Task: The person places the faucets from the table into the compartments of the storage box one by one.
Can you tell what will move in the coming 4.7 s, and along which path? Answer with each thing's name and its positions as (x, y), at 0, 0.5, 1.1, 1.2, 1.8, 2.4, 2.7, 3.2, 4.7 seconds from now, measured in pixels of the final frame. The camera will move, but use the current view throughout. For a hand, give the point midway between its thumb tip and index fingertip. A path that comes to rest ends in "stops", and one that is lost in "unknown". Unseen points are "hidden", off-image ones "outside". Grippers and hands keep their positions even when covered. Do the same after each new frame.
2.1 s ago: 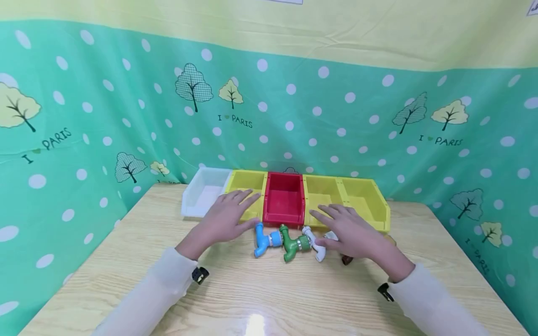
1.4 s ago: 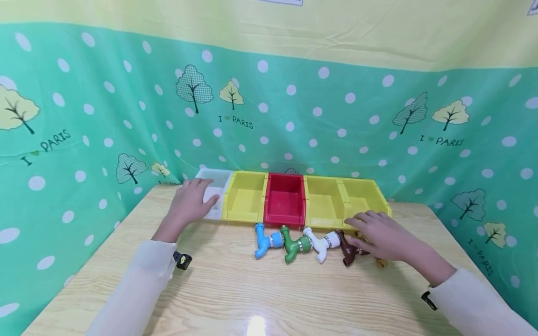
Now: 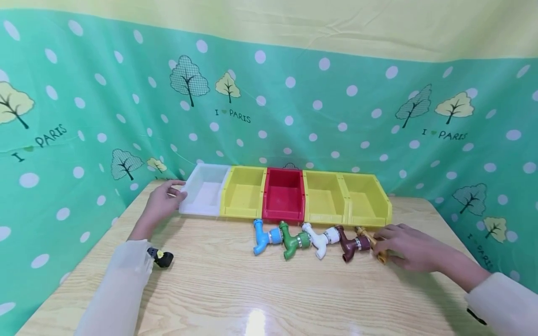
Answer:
tan plastic faucet: (372, 243) (373, 243) (375, 244) (377, 245) (382, 247) (376, 219) (369, 205) (360, 196) (356, 203)
right hand: (380, 259) (377, 266) (375, 266) (376, 266) (386, 270) (377, 240) (370, 226) (361, 214) (354, 214)

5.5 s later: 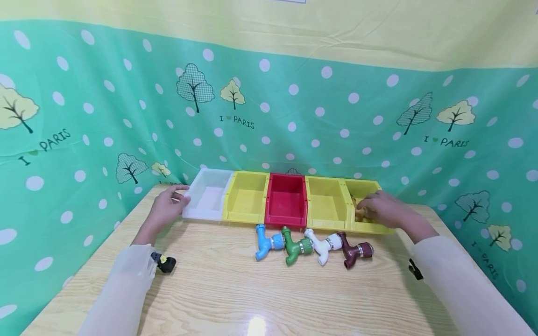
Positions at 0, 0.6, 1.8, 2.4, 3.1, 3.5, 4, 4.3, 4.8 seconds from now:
right hand: (359, 214) (360, 225) (348, 260) (349, 264) (353, 274) (358, 271) (356, 273) stops

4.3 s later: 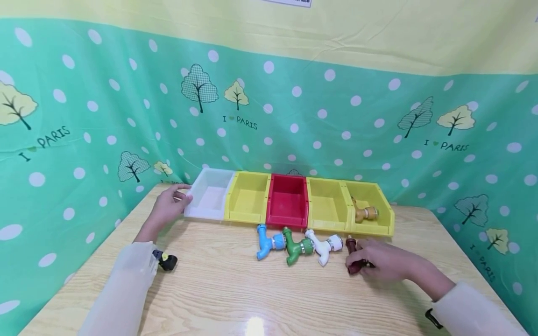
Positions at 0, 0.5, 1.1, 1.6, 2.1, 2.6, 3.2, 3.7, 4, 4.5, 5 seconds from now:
dark brown plastic faucet: (355, 257) (354, 256) (356, 251) (355, 242) (344, 217) (331, 199) (322, 199) (320, 203) stops
right hand: (354, 272) (353, 271) (353, 267) (355, 257) (343, 234) (329, 213) (319, 211) stops

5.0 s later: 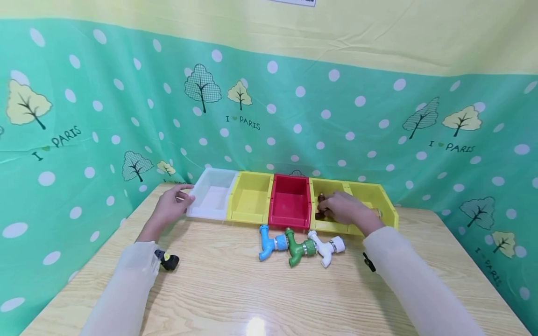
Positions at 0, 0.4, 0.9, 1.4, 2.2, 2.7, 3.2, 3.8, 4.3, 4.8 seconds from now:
white plastic faucet: (326, 248) (326, 248) (326, 248) (326, 248) (323, 248) (323, 249) (326, 251) (324, 244) (314, 226) (298, 211)
right hand: (320, 216) (324, 216) (324, 230) (324, 248) (320, 257) (321, 258) (324, 261) (324, 252) (314, 236) (298, 222)

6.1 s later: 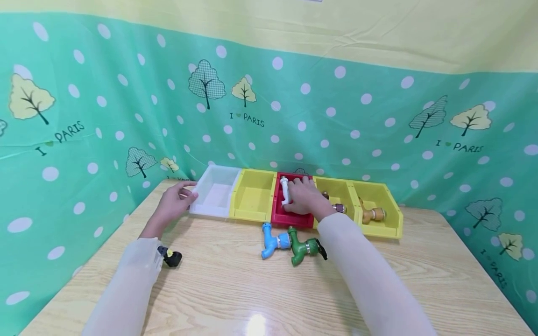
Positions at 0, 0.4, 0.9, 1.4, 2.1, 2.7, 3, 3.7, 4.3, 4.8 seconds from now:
right hand: (283, 198) (282, 199) (283, 207) (283, 207) (283, 201) (289, 201) (299, 203) (336, 205) (380, 203) (407, 208)

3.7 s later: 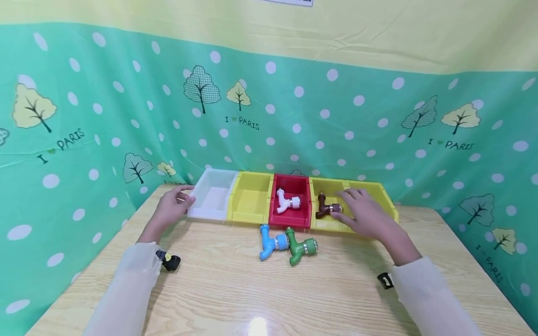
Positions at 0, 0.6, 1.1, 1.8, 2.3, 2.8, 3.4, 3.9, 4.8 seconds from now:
left hand: (188, 193) (188, 192) (189, 193) (188, 192) (188, 191) (212, 194) (248, 223) (269, 251) (271, 260)
right hand: (332, 205) (375, 202) (402, 206) (397, 216) stops

